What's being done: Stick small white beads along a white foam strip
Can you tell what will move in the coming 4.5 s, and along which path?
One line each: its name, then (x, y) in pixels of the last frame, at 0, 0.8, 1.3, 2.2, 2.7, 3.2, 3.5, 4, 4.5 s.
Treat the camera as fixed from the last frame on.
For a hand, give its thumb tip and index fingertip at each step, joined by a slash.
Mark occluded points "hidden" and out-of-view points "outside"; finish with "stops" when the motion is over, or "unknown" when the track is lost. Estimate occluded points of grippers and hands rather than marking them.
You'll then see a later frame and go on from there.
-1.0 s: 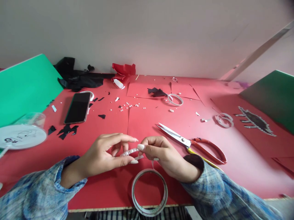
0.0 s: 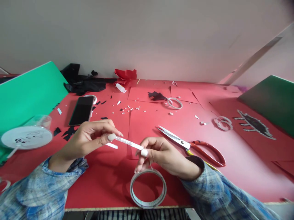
white foam strip: (120, 140) (117, 155) (117, 152) (134, 147) (135, 144) (135, 145) (134, 148) (116, 147) (116, 153)
roll of tape: (148, 189) (162, 201) (163, 198) (155, 196) (153, 188) (154, 189) (154, 190) (153, 194) (154, 203)
small white bead: hidden hidden (139, 110) (130, 138) (133, 141) (134, 143) hidden hidden hidden
left hand: (113, 134)/(119, 135) (141, 111)/(139, 108) (141, 110)/(139, 108) (131, 140)/(134, 138) (132, 143)/(133, 143) (133, 144)/(135, 145) (132, 144)/(134, 145) (123, 122)/(126, 120) (124, 114)/(122, 113)
right hand: (142, 150)/(141, 155) (137, 167)/(128, 174) (136, 167)/(131, 176) (140, 150)/(135, 155) (139, 147)/(131, 151) (140, 149)/(131, 153) (138, 150)/(133, 157) (138, 150)/(136, 157) (136, 156)/(131, 160)

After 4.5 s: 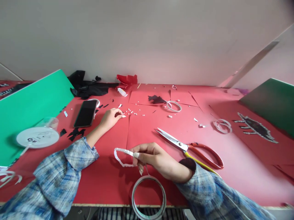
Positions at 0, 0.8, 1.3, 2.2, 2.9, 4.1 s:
white foam strip: (115, 152) (118, 148) (118, 148) (125, 151) (127, 152) (125, 156)
roll of tape: (149, 197) (148, 195) (147, 194) (148, 185) (149, 185) (152, 191)
small white bead: (124, 116) (118, 111) (120, 112) (136, 141) hidden hidden
left hand: (124, 116)/(123, 115) (119, 112)/(117, 110) (119, 113)/(119, 109) (131, 140)/(140, 125) (130, 143)/(142, 135) (136, 108)/(134, 109)
right hand: (133, 155)/(130, 159) (134, 152)/(131, 156) (135, 151)/(132, 155) (139, 144)/(135, 148) (139, 144)/(136, 151) (137, 148)/(135, 156)

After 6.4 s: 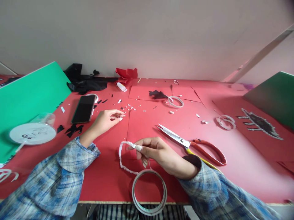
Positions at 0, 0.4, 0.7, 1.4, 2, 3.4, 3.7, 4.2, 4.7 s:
white foam strip: (120, 153) (120, 153) (120, 153) (120, 153) (120, 153) (112, 155) stops
roll of tape: (149, 193) (149, 193) (149, 193) (149, 192) (149, 191) (146, 198) stops
small white bead: (123, 117) (124, 120) (125, 120) (119, 109) (118, 108) (120, 110) stops
left hand: (122, 118)/(124, 116) (124, 117)/(122, 118) (124, 117)/(121, 120) (119, 109)/(117, 120) (119, 108)/(119, 116) (119, 113)/(120, 110) (118, 113)/(120, 109) (119, 113)/(120, 111) (120, 115)/(121, 113)
right hand: (136, 147)/(134, 153) (136, 147)/(134, 154) (136, 147)/(135, 154) (136, 146)/(135, 153) (136, 146)/(136, 153) (130, 151)/(131, 154) (130, 150)/(132, 154) (130, 151)/(129, 156) (130, 152)/(129, 156)

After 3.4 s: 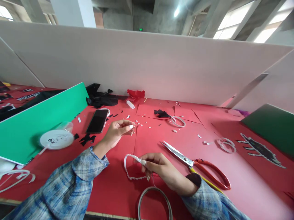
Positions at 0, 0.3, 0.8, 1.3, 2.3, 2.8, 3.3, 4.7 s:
white foam strip: (125, 164) (125, 164) (126, 163) (126, 163) (127, 163) (128, 162) (131, 161) (133, 163)
roll of tape: (155, 209) (154, 209) (155, 207) (155, 208) (156, 207) (156, 207) (157, 201) (158, 197)
small white bead: (133, 125) (133, 126) (133, 126) (134, 126) (132, 124) (138, 131) (143, 154) (143, 156)
left hand: (132, 127)/(132, 125) (132, 127)/(133, 124) (133, 128)/(133, 126) (133, 129)/(133, 127) (132, 125)/(135, 125) (138, 132)/(138, 128) (141, 153)/(149, 152) (139, 156)/(148, 153)
right hand: (141, 161)/(140, 166) (141, 161)/(141, 166) (142, 162)/(138, 167) (141, 163)/(138, 168) (143, 162)/(139, 168) (144, 159)/(141, 165) (146, 156)/(145, 162) (147, 157)/(143, 164)

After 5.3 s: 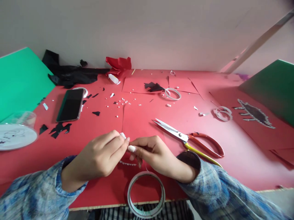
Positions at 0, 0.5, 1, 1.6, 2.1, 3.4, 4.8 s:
white foam strip: (123, 163) (121, 147) (116, 149) (116, 156) (118, 150) (110, 166) (118, 138)
roll of tape: (146, 194) (144, 187) (143, 186) (144, 185) (147, 184) (147, 189) (148, 187)
left hand: (126, 147)/(129, 141) (123, 133)/(130, 131) (121, 134)/(125, 132) (127, 140)/(129, 142) (119, 127)/(128, 121) (131, 135)/(133, 131) (122, 130)/(123, 131)
right hand: (128, 149)/(130, 158) (135, 138)/(135, 149) (133, 139)/(132, 146) (131, 143)/(131, 153) (136, 134)/(141, 146) (134, 137)/(136, 147) (137, 135)/(135, 147)

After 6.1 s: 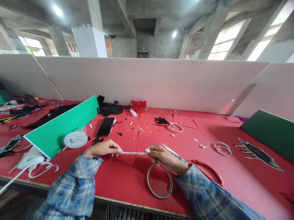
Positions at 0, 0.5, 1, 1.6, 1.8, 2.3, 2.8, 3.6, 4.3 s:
white foam strip: (129, 153) (128, 162) (126, 160) (140, 150) (144, 149) (147, 149) (148, 151) (145, 146) (133, 147)
roll of tape: (160, 181) (160, 191) (159, 187) (158, 183) stops
small white bead: hidden hidden (137, 128) (145, 145) (146, 147) (148, 147) (148, 149) hidden hidden
left hand: (122, 152)/(120, 156) (136, 133)/(135, 131) (135, 128)/(135, 129) (143, 144)/(145, 145) (143, 146)/(148, 148) (145, 149)/(151, 135) (145, 149)/(151, 138) (144, 153)/(146, 141) (128, 145)/(128, 143)
right hand: (147, 148)/(151, 159) (147, 152)/(145, 163) (148, 150)/(144, 160) (149, 151)/(146, 157) stops

